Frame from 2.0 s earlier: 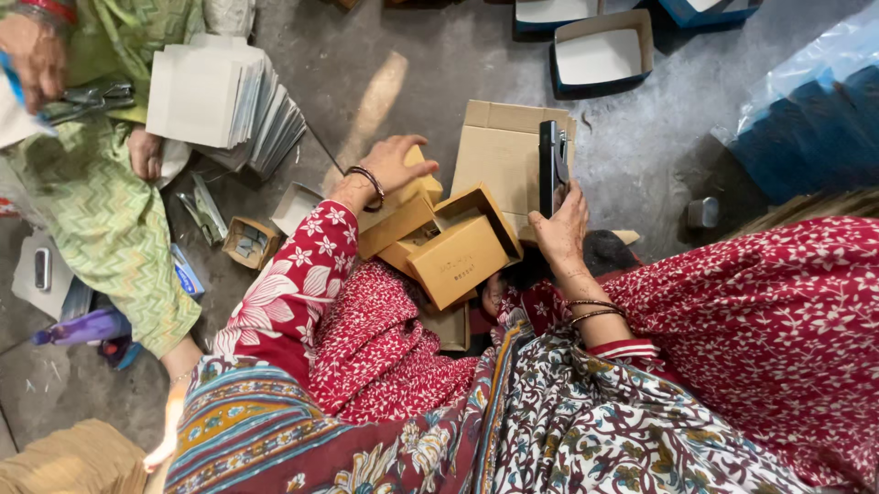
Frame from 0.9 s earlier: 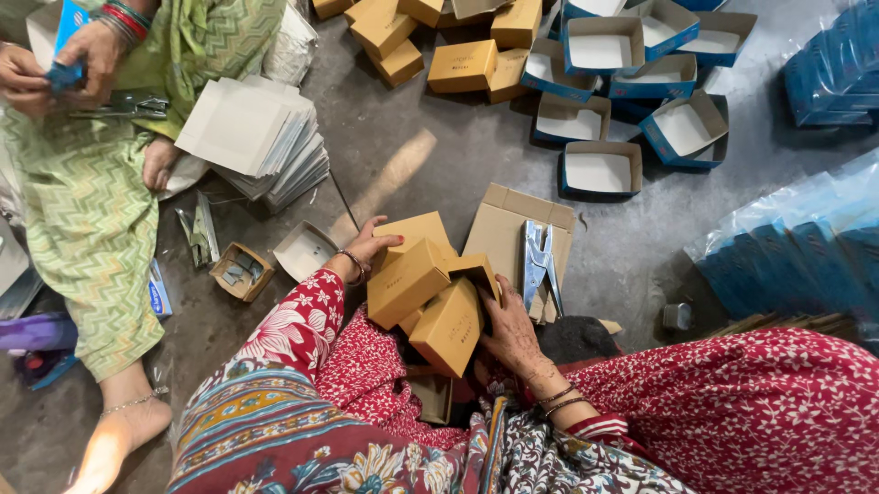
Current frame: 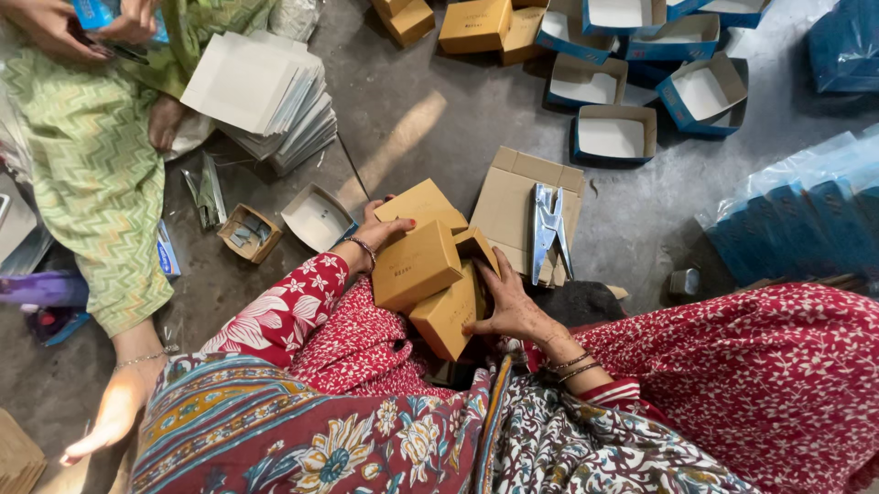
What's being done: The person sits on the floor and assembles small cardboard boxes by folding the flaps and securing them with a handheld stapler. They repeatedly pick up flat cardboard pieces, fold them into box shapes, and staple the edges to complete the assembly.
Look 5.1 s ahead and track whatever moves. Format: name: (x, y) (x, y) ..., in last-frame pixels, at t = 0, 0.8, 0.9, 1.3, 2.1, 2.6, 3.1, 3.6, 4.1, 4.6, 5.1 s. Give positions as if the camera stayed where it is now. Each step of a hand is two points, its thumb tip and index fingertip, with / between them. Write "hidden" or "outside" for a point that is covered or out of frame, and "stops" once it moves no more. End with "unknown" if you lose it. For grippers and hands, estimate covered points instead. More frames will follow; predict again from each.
bunch of yellow cardboard boxes: (431, 268) outside outside outside outside outside outside outside outside outside hidden
yellow cardboard box: hidden (493, 208) (493, 208) (493, 208) (497, 112) hidden hidden hidden hidden hidden hidden
nested yellow cardboard boxes: hidden (413, 239) (413, 239) (409, 207) (417, 177) (417, 177) (405, 190) (394, 192) hidden hidden hidden
yellow box with brown interior: (446, 370) (446, 370) (446, 370) (446, 370) (446, 370) (446, 370) (446, 370) (446, 370) (446, 370) (442, 296) (455, 15)
left hand: (411, 222)/(383, 202) outside outside (393, 202)/(388, 166) (478, 201)/(490, 127) (436, 143)/(437, 78) (422, 214)/(446, 194) (439, 211)/(452, 188) (439, 112)/(446, 75) (439, 238)/(439, 223) (368, 42)/(367, 11)
right hand: (466, 333)/(479, 256) (464, 47)/outside outside (579, 274)/(527, 240) (588, 312)/(551, 291) (590, 320)/(562, 295) (585, 318)/(557, 297) (589, 319)/(557, 294) (586, 317)/(553, 294) stops

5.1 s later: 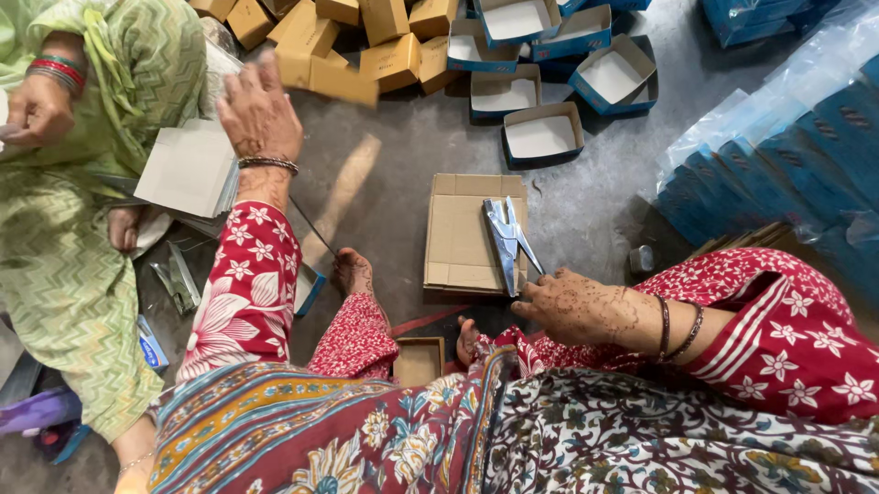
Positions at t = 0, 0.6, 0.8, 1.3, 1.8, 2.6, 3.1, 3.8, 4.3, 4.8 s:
metal plier stapler: (505, 239) (505, 239) (505, 239) (498, 236) (490, 238) (494, 233) (473, 267) (469, 266) (466, 262) (492, 281)
yellow and brown cardboard box blank: (471, 233) (471, 233) (471, 233) (471, 233) (471, 233) (475, 221) (498, 141) outside (0, 4) (501, 170)
left hand: (283, 103)/(273, 74) (428, 273)/(428, 250) (436, 270)/(434, 241) (456, 257)/(434, 226) (476, 250)/(462, 215) (444, 234)/(438, 227) (419, 163)/(448, 128) (99, 50)/(40, 49) (50, 67)/(15, 86) (421, 217)/(430, 178)
right hand: (552, 326)/(518, 309) (541, 264)/(530, 251) (524, 259)/(529, 237) (484, 272)/(508, 217) (482, 271)/(498, 218) (481, 274)/(502, 214) (475, 302)/(483, 240) (473, 300)/(482, 242) (478, 293)/(477, 244) (509, 223)/(479, 224)

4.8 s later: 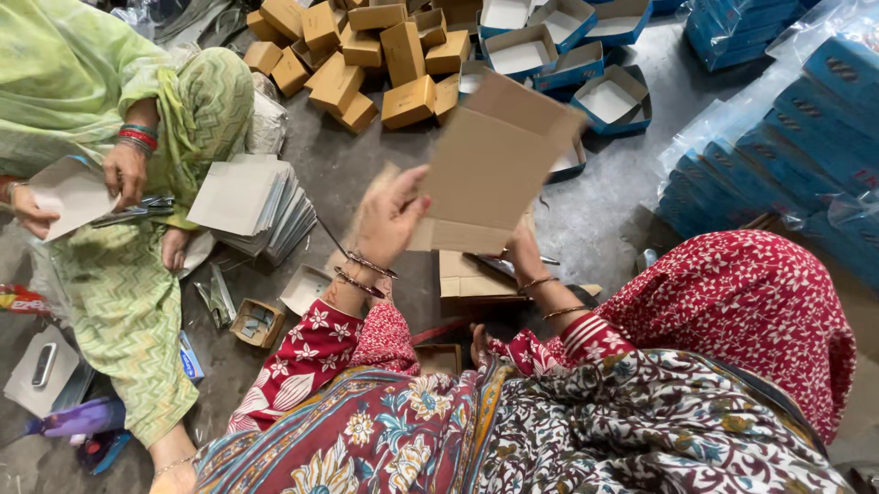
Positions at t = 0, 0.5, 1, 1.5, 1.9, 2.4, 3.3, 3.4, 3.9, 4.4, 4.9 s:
metal plier stapler: (497, 268) hidden hidden hidden hidden hidden (494, 250) (495, 247) (550, 225) (539, 243) (519, 262)
yellow and brown cardboard box blank: (492, 165) (501, 202) (522, 269) (514, 262) (507, 256) (515, 270) (447, 248) (445, 245) (441, 213) (462, 230) (464, 242)
left hand: (425, 204)/(429, 170) (446, 205)/(447, 178) (454, 203)/(451, 174) (442, 191)/(462, 191) (491, 203)/(478, 173) (492, 215)/(513, 194) (423, 224)/(447, 184) (424, 236)/(447, 186) (453, 263)/(454, 193) (474, 283)/(478, 214) (475, 291)/(480, 227)
right hand: (505, 212)/(480, 218) (564, 200)/(567, 147) (585, 188)/(589, 169) (563, 198)/(558, 186) (526, 220)/(540, 178) (524, 217)/(536, 207) (503, 283)/(511, 238) (497, 273)/(514, 244) (578, 296)/(509, 257) (553, 313)/(500, 286) (509, 340)/(482, 318)

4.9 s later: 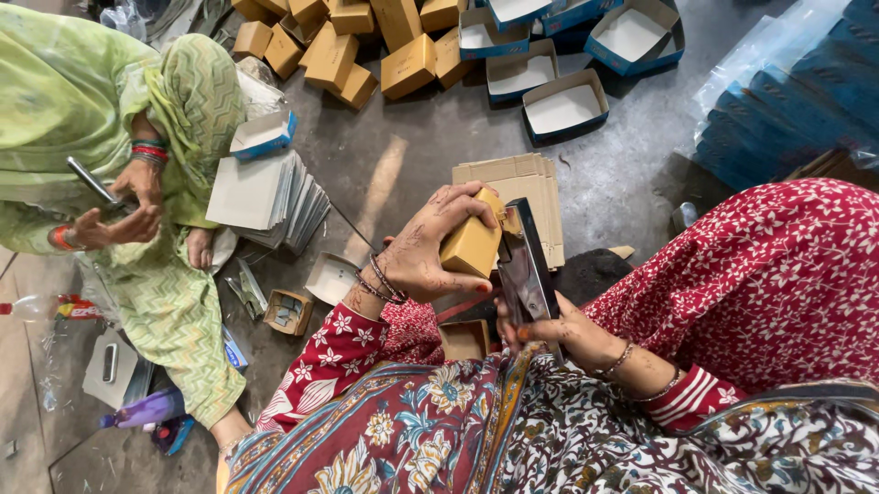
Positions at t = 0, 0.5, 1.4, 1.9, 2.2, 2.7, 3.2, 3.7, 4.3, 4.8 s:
metal plier stapler: (526, 272) (512, 297) (506, 218) (506, 218) (506, 218) (506, 218) (506, 218) (506, 218) (506, 218) (522, 237)
yellow and brown cardboard box blank: (472, 237) (473, 236) (484, 177) (558, 202) (550, 266) (547, 235) (544, 257) (527, 288) (525, 287) (465, 251)
left hand: (487, 292)/(488, 222) (486, 291)/(490, 219) (399, 162)/(409, 150) (432, 206)/(456, 179) (495, 260)/(500, 227) (504, 242)/(505, 163) (518, 213)/(524, 213) (526, 222)/(530, 204) (532, 236)/(548, 226) (430, 210)/(466, 175)
right hand: (529, 337)/(500, 313) (511, 352)/(504, 338) (528, 218)/(535, 185) (614, 201)/(641, 139) (551, 233)/(583, 156) (576, 231)/(591, 165) (600, 222)/(567, 210) (536, 240)/(544, 226) (563, 228)/(556, 224) (526, 272)/(546, 222)

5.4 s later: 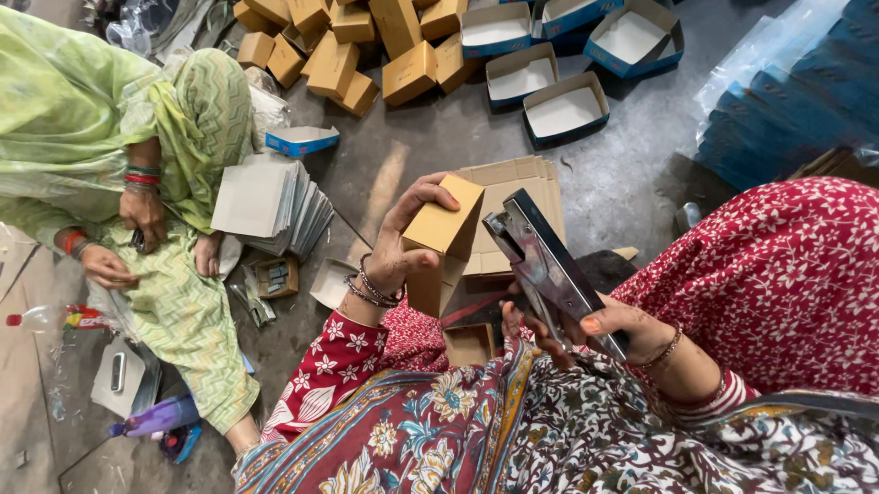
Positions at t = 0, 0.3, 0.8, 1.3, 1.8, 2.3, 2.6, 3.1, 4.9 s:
metal plier stapler: (547, 268) (546, 265) (528, 278) (571, 249) (568, 242) (542, 248) (537, 250) (514, 284) hidden
yellow and brown cardboard box blank: (442, 240) (453, 249) (467, 248) (470, 231) (495, 239) (499, 220) stops
left hand: (437, 262)/(451, 208) (466, 287)/(471, 227) (480, 296)/(485, 238) (467, 257)/(452, 179) (468, 269)/(456, 212) (518, 243)/(542, 232) (560, 267)/(555, 225) (525, 270)/(510, 255) (341, 318)/(343, 309)
right hand: (589, 321)/(510, 289) (570, 319)/(514, 294) (524, 335)/(506, 324) (554, 300)/(533, 244) (543, 292)/(537, 241) (544, 270)/(584, 208) (548, 259)/(575, 210) (563, 301)/(564, 258) unknown

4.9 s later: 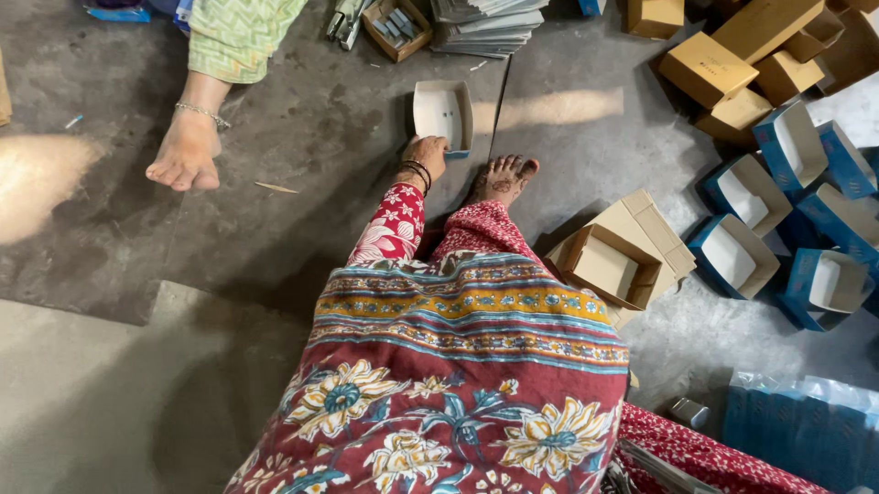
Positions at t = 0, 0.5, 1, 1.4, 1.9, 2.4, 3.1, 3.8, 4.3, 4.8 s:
blue and white cardboard tray: (442, 118) (450, 142) (452, 154) stops
strip of staples: hidden hidden (536, 94) (663, 223) outside outside outside outside outside outside
left hand: (439, 151)/(449, 146) (446, 157)/(447, 157) (535, 103)/(527, 98) outside outside outside outside outside outside outside

